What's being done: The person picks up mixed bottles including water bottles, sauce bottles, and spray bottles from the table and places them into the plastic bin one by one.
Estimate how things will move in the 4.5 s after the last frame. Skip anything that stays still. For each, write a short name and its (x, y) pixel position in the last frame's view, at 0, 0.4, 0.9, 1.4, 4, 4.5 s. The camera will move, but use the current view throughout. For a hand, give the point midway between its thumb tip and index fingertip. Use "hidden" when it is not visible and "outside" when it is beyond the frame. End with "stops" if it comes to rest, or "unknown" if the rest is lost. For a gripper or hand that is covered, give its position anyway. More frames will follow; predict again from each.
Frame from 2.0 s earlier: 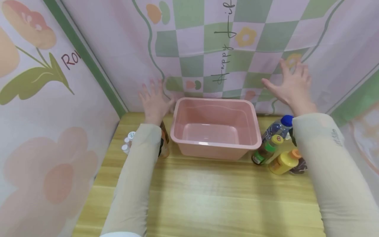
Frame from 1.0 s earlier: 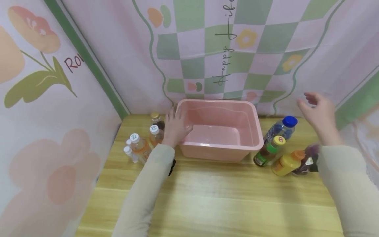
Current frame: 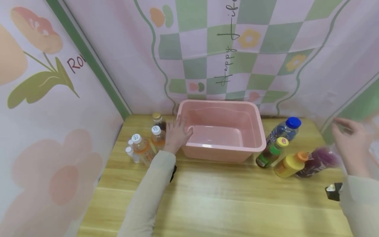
purple drink bottle: (316, 163) (316, 163) (316, 163) (310, 159) hidden (252, 87)
right hand: (341, 120) (344, 122) (343, 129) (341, 134) unknown

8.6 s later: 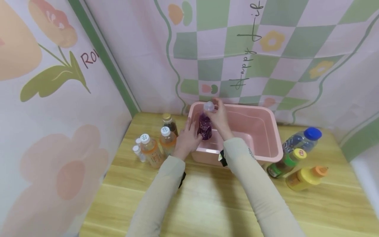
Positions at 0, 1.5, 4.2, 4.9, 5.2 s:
right hand: (217, 105) (245, 98) unknown

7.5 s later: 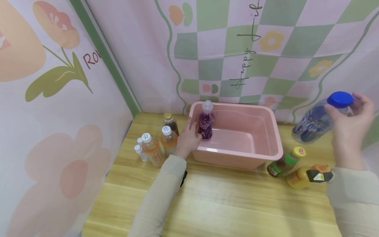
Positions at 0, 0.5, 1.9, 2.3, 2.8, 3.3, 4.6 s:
clear water bottle with blue cap: (320, 120) (319, 111) (255, 111) (242, 115) (234, 120) (227, 122) (224, 125)
right hand: (349, 99) (348, 88) (278, 85) (262, 92) (247, 100) (242, 107) (238, 111)

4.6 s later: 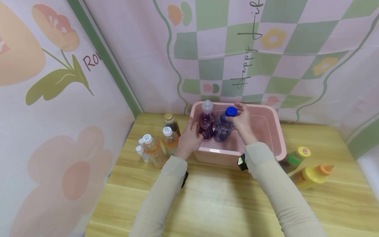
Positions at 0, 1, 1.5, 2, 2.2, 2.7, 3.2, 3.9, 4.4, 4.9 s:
right hand: (240, 111) (240, 111) (251, 107) (262, 106) (273, 108) (301, 115) (306, 129) (302, 141) (302, 146) (306, 143)

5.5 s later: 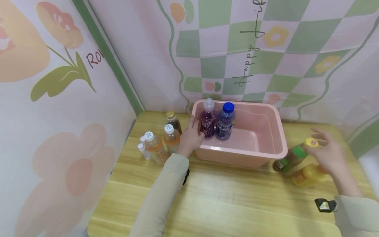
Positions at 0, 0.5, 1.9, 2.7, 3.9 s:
green-labeled sauce bottle with yellow cap: (294, 157) (310, 145) (293, 117) (259, 121) (242, 126)
right hand: (315, 135) (336, 122) (321, 89) (278, 95) (257, 108)

